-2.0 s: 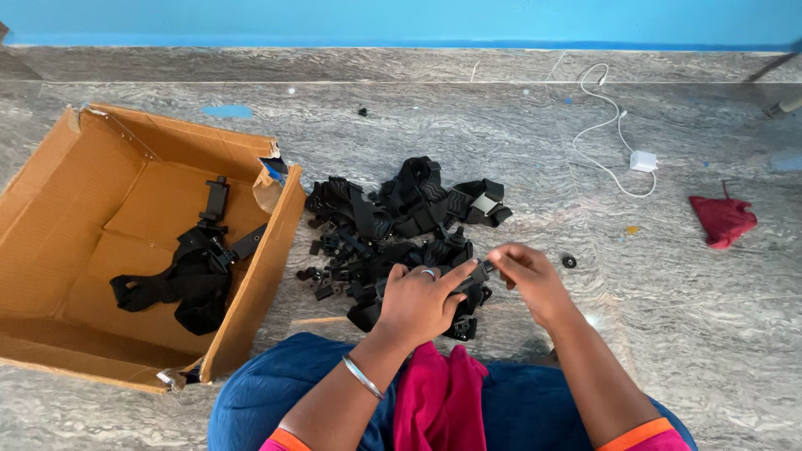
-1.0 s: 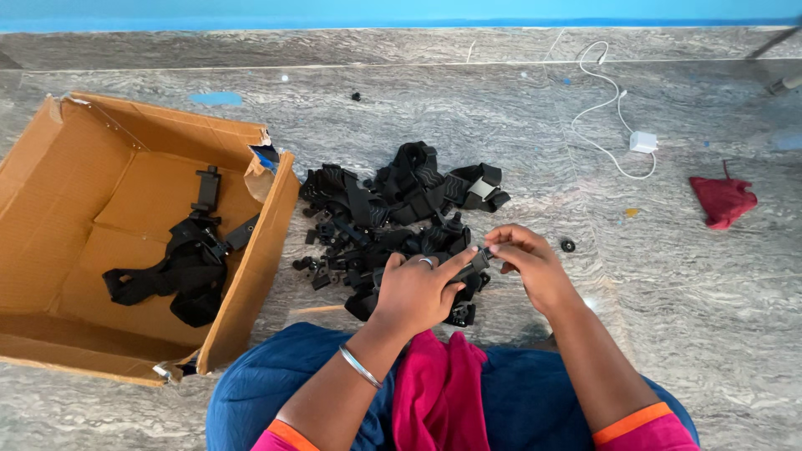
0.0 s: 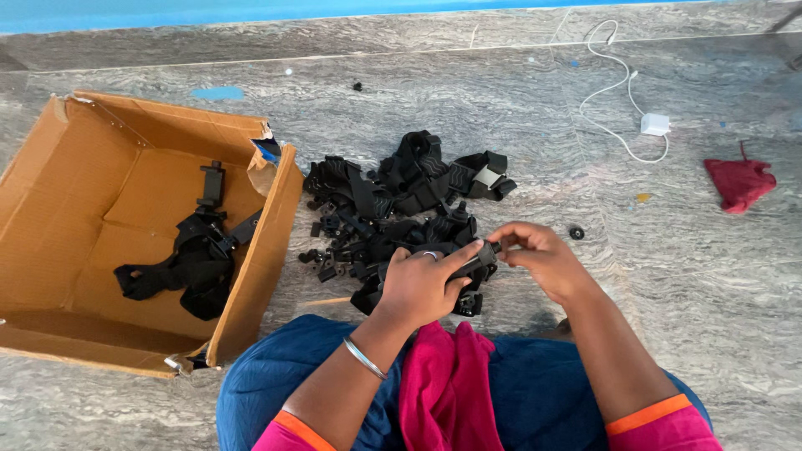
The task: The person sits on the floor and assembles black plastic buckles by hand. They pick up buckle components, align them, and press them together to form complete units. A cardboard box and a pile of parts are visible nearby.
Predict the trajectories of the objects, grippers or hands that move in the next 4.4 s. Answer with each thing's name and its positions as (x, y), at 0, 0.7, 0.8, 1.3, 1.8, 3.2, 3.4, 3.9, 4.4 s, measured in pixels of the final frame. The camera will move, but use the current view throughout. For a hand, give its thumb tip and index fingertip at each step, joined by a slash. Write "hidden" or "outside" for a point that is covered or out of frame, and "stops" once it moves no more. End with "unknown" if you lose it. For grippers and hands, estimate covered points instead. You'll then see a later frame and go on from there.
black plastic clamp with screw knob: (471, 261) (468, 255) (468, 256) (464, 259) (471, 261) (470, 265) (472, 267) (495, 299) (476, 272)
left hand: (466, 282)/(480, 243) (471, 273)/(454, 247) (468, 271)/(457, 250) (471, 262)/(461, 258) (478, 266)/(454, 262) (479, 273)/(454, 265) (486, 287)/(462, 259) (471, 370)/(480, 274) (482, 283)/(462, 264)
right hand: (501, 247)/(495, 245) (498, 248)/(494, 251) (495, 253)/(497, 254) (494, 261)/(500, 268) (498, 244)/(507, 276) (502, 263)/(499, 253) (505, 267)/(501, 251) (517, 315)/(525, 299) (507, 284)/(514, 266)

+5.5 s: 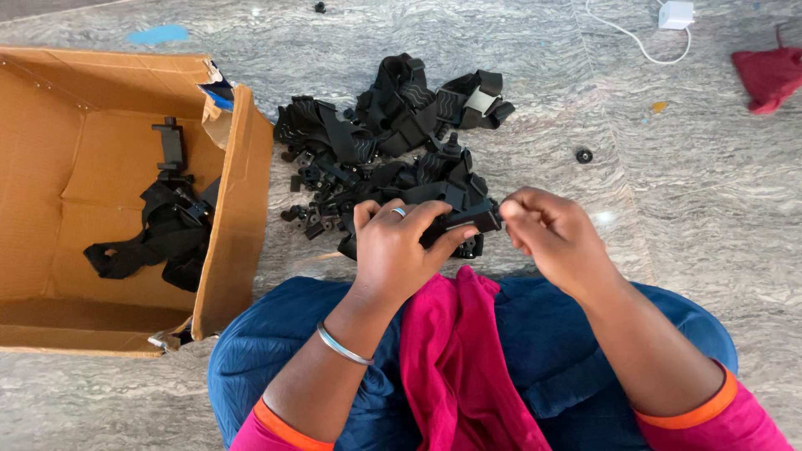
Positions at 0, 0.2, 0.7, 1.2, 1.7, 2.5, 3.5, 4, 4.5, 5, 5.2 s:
left hand: (473, 232)/(444, 215) (473, 230)/(441, 215) (472, 231)/(438, 216) (471, 227)/(437, 214) (473, 228)/(439, 214) (475, 231)/(442, 216) (474, 233)/(442, 220) (473, 228)/(454, 237) (470, 230)/(452, 242) (475, 231)/(438, 231) (473, 233)/(440, 236)
right hand: (510, 207)/(500, 213) (505, 224)/(499, 202) (502, 222)/(497, 209) (506, 210)/(506, 214) (511, 222)/(509, 197) (508, 215)/(518, 181) (504, 205)/(509, 198) (490, 213)/(499, 212) (500, 226)/(497, 210) (502, 218)/(505, 218) (500, 220)/(493, 201)

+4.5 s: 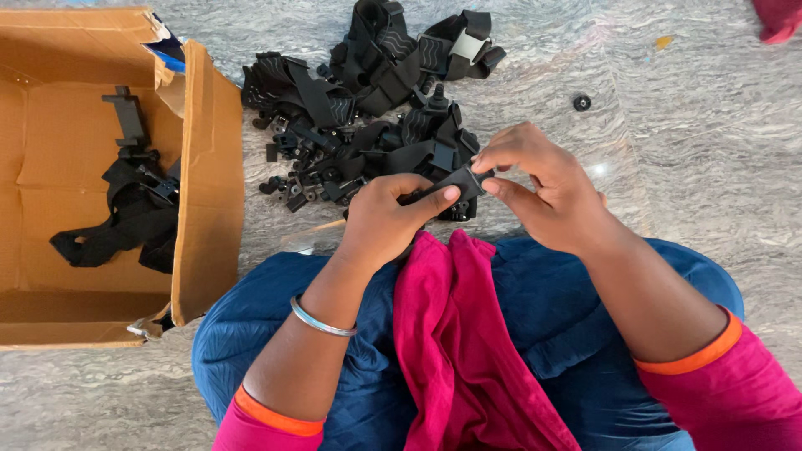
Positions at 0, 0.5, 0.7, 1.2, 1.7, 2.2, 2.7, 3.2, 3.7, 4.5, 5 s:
black plastic clamp with screw knob: (446, 189) (447, 184) (445, 183) (450, 187) (446, 181) (449, 180) (453, 181) (474, 179) (547, 175) (560, 185) (543, 182)
left hand: (454, 192)/(436, 207) (459, 194)/(421, 195) (457, 196)/(423, 201) (460, 200)/(424, 196) (458, 194)/(423, 194) (458, 193)/(422, 196) (460, 194)/(424, 195) (471, 191)/(452, 181) (544, 184)/(522, 171) (529, 195)/(514, 187) (523, 192)/(506, 187)
right hand: (485, 186)/(482, 168) (488, 177)/(491, 178) (486, 179)/(477, 159) (492, 171)/(494, 181) (503, 174)/(500, 154) (504, 169)/(498, 150) (499, 160)/(493, 166) (532, 178)/(529, 156) (596, 182)/(604, 169) (616, 176)/(611, 169) (579, 168)/(588, 158)

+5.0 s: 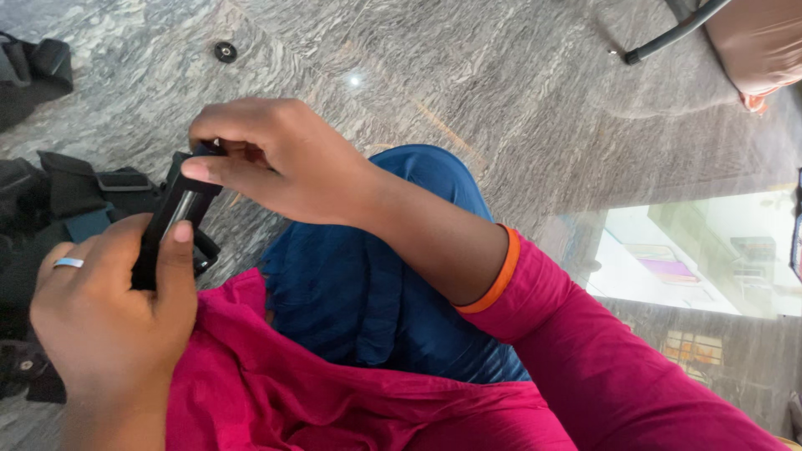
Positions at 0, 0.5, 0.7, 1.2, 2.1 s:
black plastic clamp with screw knob: (179, 213) (170, 234) (174, 238) (160, 263) outside
left hand: (173, 238)/(153, 244) (179, 244)/(150, 259) (174, 255)/(147, 265) (152, 283)/(104, 283) outside
right hand: (191, 177)/(198, 156) (164, 175)/(189, 166) (178, 178)/(238, 191) (190, 211)/(222, 214) (28, 233)/outside

